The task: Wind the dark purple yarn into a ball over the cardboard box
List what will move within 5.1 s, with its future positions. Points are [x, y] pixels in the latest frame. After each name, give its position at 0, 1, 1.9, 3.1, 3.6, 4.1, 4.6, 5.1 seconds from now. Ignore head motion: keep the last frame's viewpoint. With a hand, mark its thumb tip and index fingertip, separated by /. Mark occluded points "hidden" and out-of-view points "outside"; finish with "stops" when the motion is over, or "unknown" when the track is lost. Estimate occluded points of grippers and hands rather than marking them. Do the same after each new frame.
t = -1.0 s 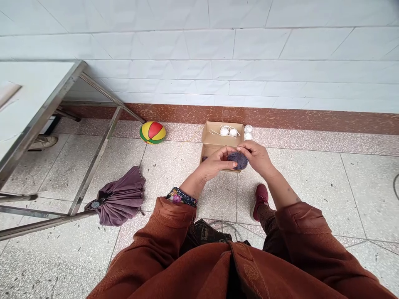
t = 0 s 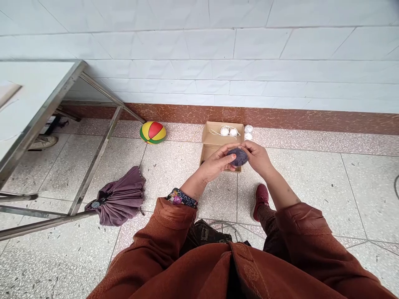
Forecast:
dark purple yarn ball: [238, 157] [237, 161] [230, 155] [237, 158] [225, 151] [232, 151] [231, 152] [224, 147]
left hand: [237, 157]/[239, 145] [240, 165]/[237, 157] [234, 160]/[232, 146] [234, 162]/[240, 147] [229, 156]/[227, 145] [226, 147]/[234, 142] [226, 148]/[232, 143] [230, 153]/[225, 140]
right hand: [238, 146]/[239, 152] [240, 145]/[241, 149] [237, 149]/[236, 154] [237, 149]/[237, 154] [232, 158]/[231, 160] [236, 148]/[235, 152] [234, 154]/[233, 155] [229, 161]/[228, 163]

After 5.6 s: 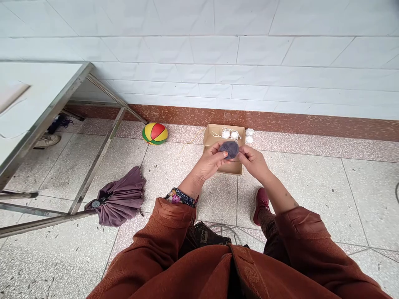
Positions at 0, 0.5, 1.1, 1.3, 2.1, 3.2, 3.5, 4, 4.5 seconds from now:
dark purple yarn ball: [229, 149] [235, 160] [232, 163] [233, 157] [235, 161] [224, 150] [225, 156] [224, 150] [233, 162]
left hand: [229, 153]/[229, 146] [233, 162]/[236, 147] [234, 167]/[234, 149] [229, 159]/[234, 149] [231, 164]/[237, 147] [223, 150]/[225, 149] [231, 160]/[227, 151] [223, 149]/[224, 147] [233, 158]/[236, 155]
right hand: [235, 153]/[235, 157] [237, 150]/[236, 155] [237, 150]/[236, 155] [235, 153]/[233, 157] [237, 148]/[235, 153] [227, 163]/[227, 166] [229, 160]/[229, 163] [227, 162]/[228, 165] [232, 153]/[233, 157]

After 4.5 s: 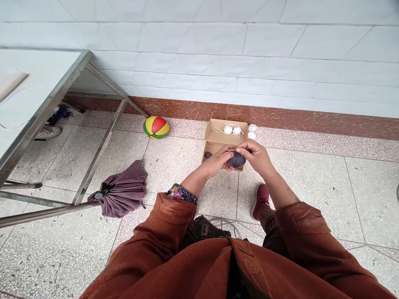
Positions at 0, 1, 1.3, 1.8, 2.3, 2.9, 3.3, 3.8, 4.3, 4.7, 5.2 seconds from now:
dark purple yarn ball: [236, 158] [227, 152] [232, 152] [226, 147] [230, 149] [236, 160] [225, 147] [232, 149] [227, 150] [230, 148] [233, 159]
left hand: [237, 153]/[239, 151] [237, 152]/[233, 147] [230, 144]/[236, 143] [231, 147]/[227, 143] [228, 148]/[233, 142] [233, 162]/[238, 147] [228, 147]/[227, 144] [226, 148]/[235, 141] [232, 155]/[230, 143] [223, 146]/[233, 142] [235, 164]/[237, 147]
right hand: [235, 148]/[236, 152] [234, 150]/[234, 154] [237, 146]/[237, 152] [232, 157]/[232, 160] [234, 148]/[235, 152] [234, 147]/[237, 152] [231, 152]/[233, 155] [237, 143]/[238, 149] [231, 153]/[232, 157] [237, 146]/[236, 150] [235, 149]/[236, 154]

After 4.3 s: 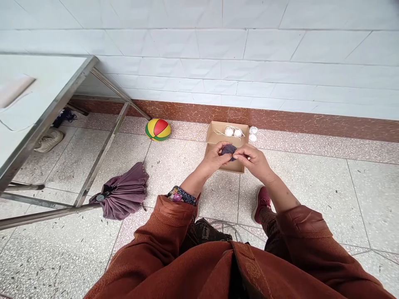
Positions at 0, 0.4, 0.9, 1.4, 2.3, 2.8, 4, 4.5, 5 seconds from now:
dark purple yarn ball: [229, 152] [231, 150] [235, 161] [225, 145] [227, 150] [225, 136] [240, 143] [247, 148] [230, 137]
left hand: [233, 157]/[232, 146] [224, 148]/[235, 144] [237, 166]/[238, 150] [227, 147]/[225, 139] [231, 159]/[232, 142] [225, 140]/[225, 133] [244, 152]/[248, 135] [246, 160]/[255, 134] [234, 137]/[233, 126]
right hand: [233, 155]/[233, 159] [238, 148]/[237, 152] [236, 151]/[237, 156] [231, 158]/[232, 162] [232, 159]/[233, 163] [232, 146]/[233, 151] [239, 150]/[237, 153] [252, 137]/[251, 142] [233, 153]/[234, 158]

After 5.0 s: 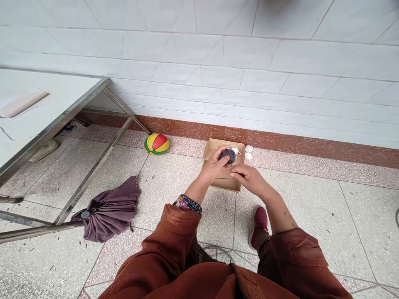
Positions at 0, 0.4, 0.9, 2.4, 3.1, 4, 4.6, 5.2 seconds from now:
dark purple yarn ball: [228, 156] [241, 174] [229, 157] [232, 160] [230, 163] [235, 171] [226, 158] [231, 159]
left hand: [231, 157]/[231, 147] [240, 177]/[244, 154] [231, 161]/[231, 150] [228, 160]/[234, 152] [235, 169]/[233, 154] [235, 175]/[239, 158] [227, 160]/[227, 152] [229, 161]/[232, 153]
right hand: [230, 172]/[231, 177] [241, 160]/[242, 165] [230, 172]/[232, 176] [237, 160]/[237, 167] [237, 163]/[236, 167] [239, 162]/[239, 166] [225, 174]/[226, 179] [235, 164]/[235, 169]

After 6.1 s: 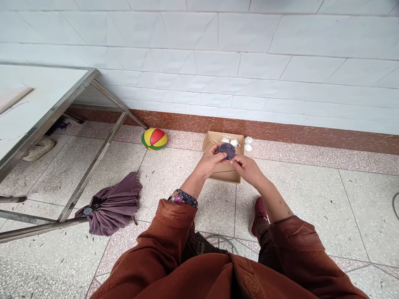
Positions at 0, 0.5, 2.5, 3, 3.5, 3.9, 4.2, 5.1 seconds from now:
dark purple yarn ball: [227, 151] [235, 168] [225, 155] [238, 171] [225, 155] [235, 167] [237, 166] [229, 159]
left hand: [227, 155]/[227, 146] [236, 176]/[242, 152] [224, 152]/[226, 153] [236, 174]/[241, 153] [226, 151]/[225, 152] [240, 163]/[239, 162] [237, 161]/[241, 151] [233, 167]/[234, 152]
right hand: [230, 162]/[231, 166] [240, 151]/[240, 156] [232, 162]/[230, 164] [237, 154]/[237, 159] [231, 163]/[231, 166] [235, 159]/[236, 162] [239, 153]/[240, 158] [234, 159]/[235, 163]

